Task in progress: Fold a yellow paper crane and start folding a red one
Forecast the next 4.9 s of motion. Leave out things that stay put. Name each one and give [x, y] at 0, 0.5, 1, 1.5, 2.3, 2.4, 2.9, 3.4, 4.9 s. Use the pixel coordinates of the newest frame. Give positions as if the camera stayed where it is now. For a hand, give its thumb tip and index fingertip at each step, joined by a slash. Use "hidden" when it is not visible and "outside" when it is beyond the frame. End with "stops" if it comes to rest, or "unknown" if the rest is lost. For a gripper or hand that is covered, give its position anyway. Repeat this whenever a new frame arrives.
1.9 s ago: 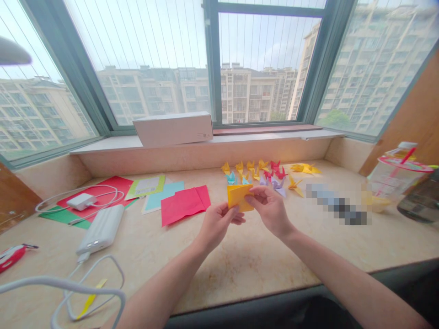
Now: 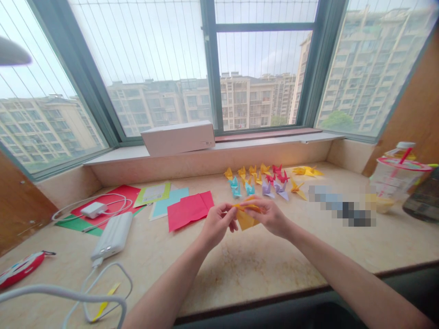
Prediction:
partly folded yellow origami paper: [247, 216] [248, 214] [249, 212] [246, 211] [242, 206] [242, 205] [242, 205] [240, 205] [245, 205]
right hand: [246, 212]/[240, 207] [249, 211]/[244, 211] [252, 211]/[243, 210] [246, 214]/[243, 209] [249, 202]/[248, 191] [249, 203]/[247, 191] [247, 203]/[247, 204] [244, 206]/[245, 198] [249, 201]/[255, 196]

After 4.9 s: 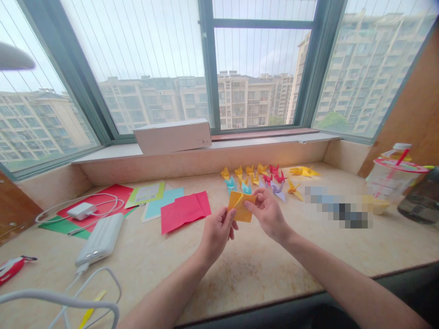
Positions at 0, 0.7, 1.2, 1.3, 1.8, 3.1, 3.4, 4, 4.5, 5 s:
partly folded yellow origami paper: [241, 207] [243, 207] [240, 213] [240, 215] [240, 217] [240, 218] [238, 216] [232, 213] [234, 217] [226, 216]
left hand: [235, 210]/[235, 224] [238, 212]/[239, 226] [246, 220]/[248, 237] [247, 220]/[247, 237] [246, 220]/[247, 232] [245, 218]/[246, 225] [242, 213]/[243, 216] [234, 208]/[235, 214] [234, 210]/[235, 216] [228, 207]/[230, 216]
right hand: [245, 202]/[251, 198] [247, 202]/[252, 192] [242, 207]/[244, 203] [241, 209]/[244, 206] [241, 210]/[240, 205] [240, 210]/[241, 210] [242, 209]/[240, 204] [238, 213]/[239, 201] [241, 211]/[238, 211] [239, 221]/[228, 209]

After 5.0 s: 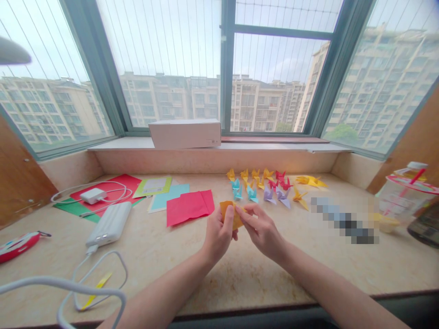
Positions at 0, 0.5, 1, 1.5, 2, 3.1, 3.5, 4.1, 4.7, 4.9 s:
partly folded yellow origami paper: [233, 215] [237, 216] [244, 219] [246, 219] [242, 208] [243, 220] [244, 221] stops
left hand: [235, 207]/[235, 216] [240, 211]/[238, 216] [242, 211]/[243, 216] [244, 211]/[243, 217] [240, 206]/[237, 210] [243, 216]/[243, 230] [242, 219]/[242, 233] [238, 222]/[233, 235] [239, 225]/[235, 236] [240, 226]/[234, 236]
right hand: [244, 222]/[234, 208] [247, 210]/[244, 216] [250, 210]/[250, 216] [250, 207]/[248, 202] [243, 214]/[246, 200] [241, 224]/[236, 227] [241, 222]/[237, 230] [241, 226]/[244, 233] [244, 227]/[249, 233] [244, 229]/[249, 234]

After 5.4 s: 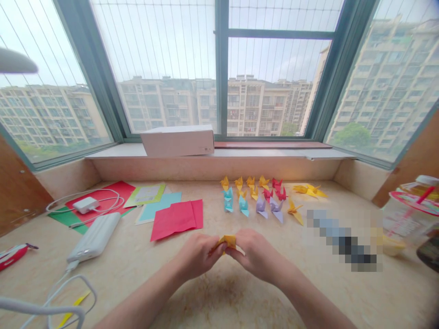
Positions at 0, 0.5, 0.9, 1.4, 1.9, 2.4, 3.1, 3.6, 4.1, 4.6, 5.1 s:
partly folded yellow origami paper: [228, 242] [228, 242] [228, 242] [227, 238] [229, 237] [229, 233] [223, 233] [226, 236] [219, 228] [223, 235] [218, 236]
left hand: [224, 246]/[218, 257] [224, 245]/[218, 257] [224, 246]/[217, 257] [224, 240]/[218, 247] [227, 245]/[221, 249] [225, 243]/[224, 238] [218, 223]/[225, 232] [229, 242]/[232, 238] [216, 221]/[218, 213] [220, 228]/[223, 228] [224, 240]/[223, 224]
right hand: [227, 251]/[232, 255] [229, 251]/[232, 254] [229, 250]/[231, 253] [230, 245]/[233, 249] [233, 243]/[235, 247] [231, 239]/[230, 242] [235, 232]/[228, 224] [239, 231]/[228, 229] [230, 240]/[225, 231] [234, 237]/[230, 236] [231, 241]/[229, 243]

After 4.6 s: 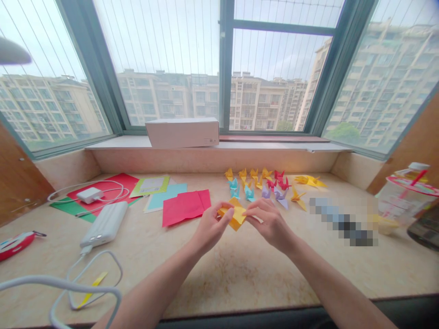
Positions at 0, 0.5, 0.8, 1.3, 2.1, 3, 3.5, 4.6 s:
left hand: [234, 209]/[235, 211] [239, 219]/[235, 207] [240, 220]/[236, 205] [241, 222]/[239, 208] [238, 218]/[235, 201] [238, 214]/[239, 222] [235, 210]/[238, 219] [229, 207]/[238, 213]
right hand: [246, 218]/[242, 217] [245, 221]/[242, 223] [247, 211]/[245, 213] [243, 214]/[243, 214] [247, 214]/[245, 214] [244, 214]/[243, 208] [243, 219]/[237, 208] [250, 215]/[239, 209]

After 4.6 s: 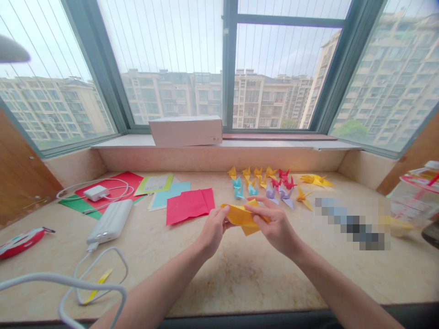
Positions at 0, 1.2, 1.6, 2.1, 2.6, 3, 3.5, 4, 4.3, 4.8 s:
left hand: [233, 206]/[242, 213] [245, 221]/[251, 213] [244, 219]/[248, 213] [238, 212]/[247, 212] [233, 204]/[245, 208] [232, 203]/[247, 208] [237, 206]/[247, 208] [236, 206]/[246, 206] [236, 206]/[239, 205] [244, 218]/[244, 213]
right hand: [255, 214]/[243, 208] [254, 216]/[254, 211] [255, 217]/[251, 214] [258, 215]/[247, 209] [259, 214]/[246, 208] [259, 213]/[247, 209] [259, 215]/[246, 212] [256, 214]/[247, 211] [253, 212]/[248, 212] [252, 212]/[257, 208]

